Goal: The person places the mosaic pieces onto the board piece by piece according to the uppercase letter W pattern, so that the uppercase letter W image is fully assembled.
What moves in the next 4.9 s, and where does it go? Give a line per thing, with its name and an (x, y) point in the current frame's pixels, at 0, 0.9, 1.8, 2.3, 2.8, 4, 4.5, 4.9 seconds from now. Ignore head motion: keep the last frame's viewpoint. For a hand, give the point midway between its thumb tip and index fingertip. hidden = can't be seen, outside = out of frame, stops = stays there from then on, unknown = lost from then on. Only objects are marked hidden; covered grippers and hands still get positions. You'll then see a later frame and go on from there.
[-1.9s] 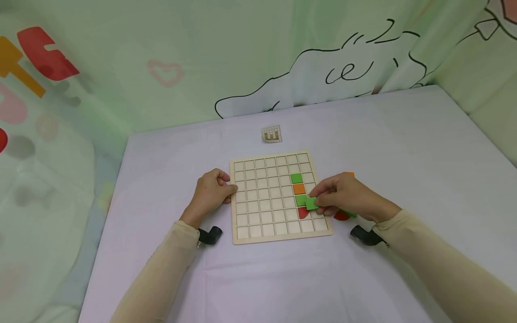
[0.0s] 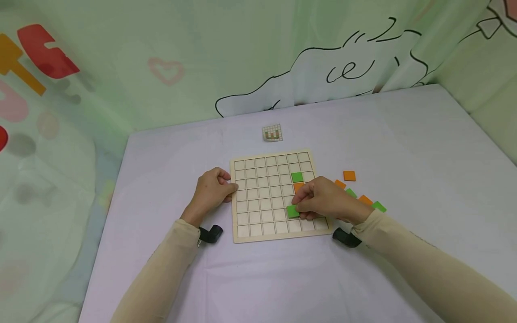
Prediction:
orange square tile: (349, 176) (349, 176) (348, 175) (347, 175) (346, 177) (339, 178) (331, 175) (311, 187)
right hand: (307, 208) (307, 209) (351, 172) (359, 177) (358, 178) (351, 176) (344, 172) (326, 185)

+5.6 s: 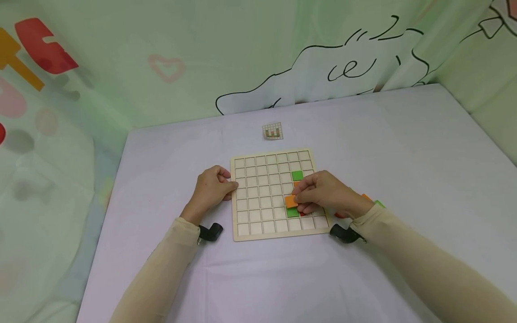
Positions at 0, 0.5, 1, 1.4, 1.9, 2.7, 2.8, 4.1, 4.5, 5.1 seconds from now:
orange square tile: (291, 201) (285, 206) (281, 210) stops
right hand: (307, 199) (301, 203) (298, 206) (296, 207) (295, 208) (294, 209) (294, 209) (358, 194) (354, 193) (355, 191)

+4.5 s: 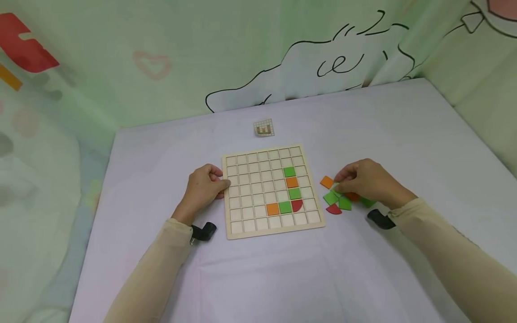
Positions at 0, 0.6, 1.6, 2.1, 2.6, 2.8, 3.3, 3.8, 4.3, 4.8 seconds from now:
green square tile: (338, 188) (335, 190) (286, 192) (281, 193) (275, 195) (274, 196) stops
right hand: (345, 187) (345, 185) (300, 188) (294, 188) (289, 191) stops

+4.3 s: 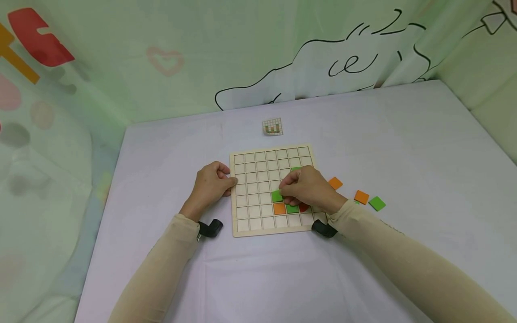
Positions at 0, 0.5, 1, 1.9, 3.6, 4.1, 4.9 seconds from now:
orange square tile: (334, 183) (334, 183) (334, 183) hidden (329, 186) (317, 179) (295, 181)
right hand: (293, 192) (293, 192) (293, 193) (334, 174) (339, 183) (330, 175) (309, 177)

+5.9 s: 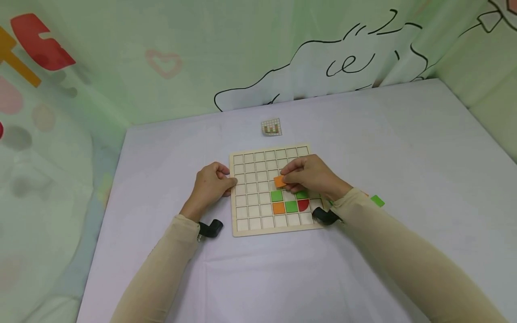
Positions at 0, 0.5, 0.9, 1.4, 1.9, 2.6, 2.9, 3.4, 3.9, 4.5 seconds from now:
right hand: (294, 178) (292, 179) (291, 180) (290, 181) (289, 182) (290, 182) (290, 182) (342, 169) (388, 190) (384, 200)

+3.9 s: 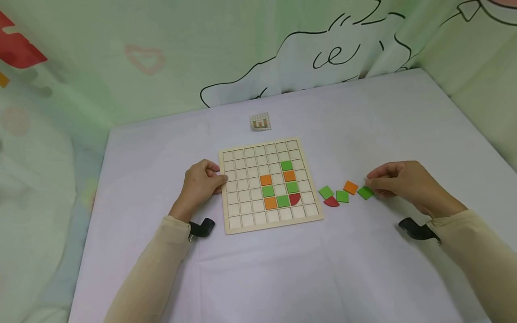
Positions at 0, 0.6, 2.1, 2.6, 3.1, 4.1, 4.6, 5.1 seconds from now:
green square tile: (365, 192) (364, 192) (300, 192) (280, 195) (268, 199) (258, 204) stops
right hand: (376, 181) (373, 191) (315, 187) (294, 192) (282, 195) (274, 200) stops

